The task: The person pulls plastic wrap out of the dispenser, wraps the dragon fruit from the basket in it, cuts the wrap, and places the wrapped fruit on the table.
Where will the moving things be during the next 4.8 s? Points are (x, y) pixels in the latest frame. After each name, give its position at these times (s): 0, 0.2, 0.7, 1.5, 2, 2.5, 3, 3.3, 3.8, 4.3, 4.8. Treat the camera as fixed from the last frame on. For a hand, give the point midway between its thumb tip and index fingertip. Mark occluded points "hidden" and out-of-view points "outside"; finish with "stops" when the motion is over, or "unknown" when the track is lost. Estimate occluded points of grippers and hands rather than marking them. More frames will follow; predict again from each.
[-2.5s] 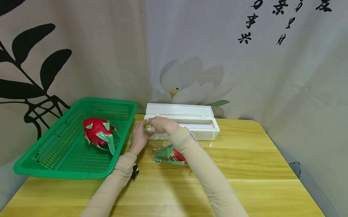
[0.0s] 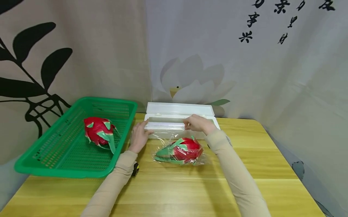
clear plastic wrap sheet: (180, 145) (180, 145) (180, 145) (180, 145) (182, 149) (183, 151) (183, 151) (182, 156) (184, 153) (185, 155) (185, 160)
left hand: (148, 125) (148, 125) (148, 125) (150, 129) (151, 131) (153, 132) (154, 137) (156, 143) (164, 155) (167, 149) (165, 146)
right hand: (183, 129) (197, 128) (212, 128) (209, 130) (207, 131) (207, 132) (207, 138) (206, 144) (199, 148) (197, 147) (197, 144)

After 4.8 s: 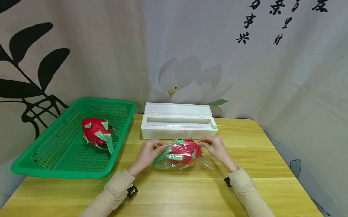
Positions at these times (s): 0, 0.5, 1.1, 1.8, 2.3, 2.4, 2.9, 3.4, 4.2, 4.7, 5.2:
left hand: (163, 146) (161, 146) (160, 155) (161, 152) (161, 152) (161, 151) (161, 150) (161, 150) (156, 154) (156, 153) (156, 156)
right hand: (195, 144) (194, 147) (194, 152) (193, 150) (194, 149) (194, 148) (195, 147) (191, 151) (193, 151) (193, 149) (192, 147)

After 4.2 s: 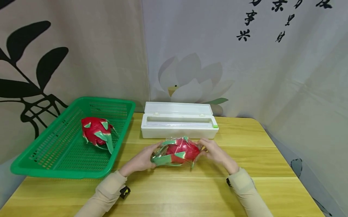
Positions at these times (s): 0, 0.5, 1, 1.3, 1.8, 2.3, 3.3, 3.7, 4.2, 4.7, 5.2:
red dragon fruit: (178, 151) (179, 150) (179, 150) (178, 150) (178, 150) (176, 151) (180, 149) (192, 149) (214, 149) (239, 149) (257, 151)
clear plastic wrap sheet: (178, 151) (179, 150) (179, 150) (178, 150) (178, 150) (176, 151) (179, 149) (191, 149) (212, 149) (238, 149) (256, 151)
left hand: (156, 153) (156, 152) (156, 156) (156, 155) (155, 153) (143, 142) (121, 137) stops
right hand: (193, 150) (194, 149) (193, 147) (191, 148) (190, 144) (173, 148) (179, 146) (191, 146) (213, 145) (239, 145) (257, 146)

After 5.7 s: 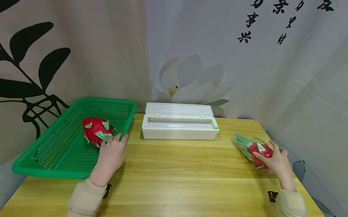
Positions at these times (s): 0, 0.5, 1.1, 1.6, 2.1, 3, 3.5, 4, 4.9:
clear plastic wrap sheet: (256, 153) (262, 158) stops
clear plastic wrap sheet: hidden hidden (179, 125) (180, 123) (180, 121) (180, 119) (181, 118) (181, 117) (183, 114)
left hand: (124, 140) (149, 129) (148, 125) (150, 123) (150, 118) (153, 117) (153, 113) (152, 109) (153, 103)
right hand: (260, 145) (226, 123) (205, 128) (205, 126) (203, 121) (202, 118) (204, 116) (206, 113) (208, 107)

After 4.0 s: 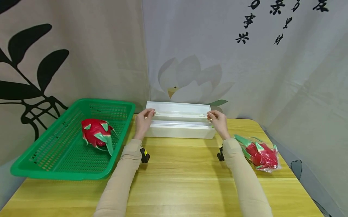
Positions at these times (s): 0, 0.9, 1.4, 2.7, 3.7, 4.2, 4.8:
clear plastic wrap sheet: (181, 117) (182, 114) (183, 111) (183, 106) (184, 101) (184, 99) (184, 96)
left hand: (151, 110) (152, 104) (152, 100) (152, 91) (151, 82) (151, 77) (151, 71)
right hand: (205, 113) (207, 107) (209, 103) (212, 94) (215, 86) (216, 80) (219, 75)

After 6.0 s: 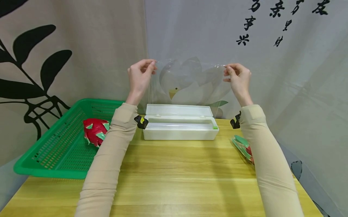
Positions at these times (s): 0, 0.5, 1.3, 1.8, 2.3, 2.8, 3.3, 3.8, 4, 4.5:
clear plastic wrap sheet: (186, 92) (187, 90) (187, 86) (187, 82) (188, 79) (190, 88) (190, 127) (185, 172) (184, 176) (182, 175)
left hand: (152, 62) (153, 58) (152, 49) (151, 43) (150, 39) (142, 62) (131, 129) (128, 212) outside outside
right hand: (222, 67) (224, 63) (227, 55) (230, 49) (235, 45) (247, 65) (263, 131) (245, 198) (236, 209) (226, 216)

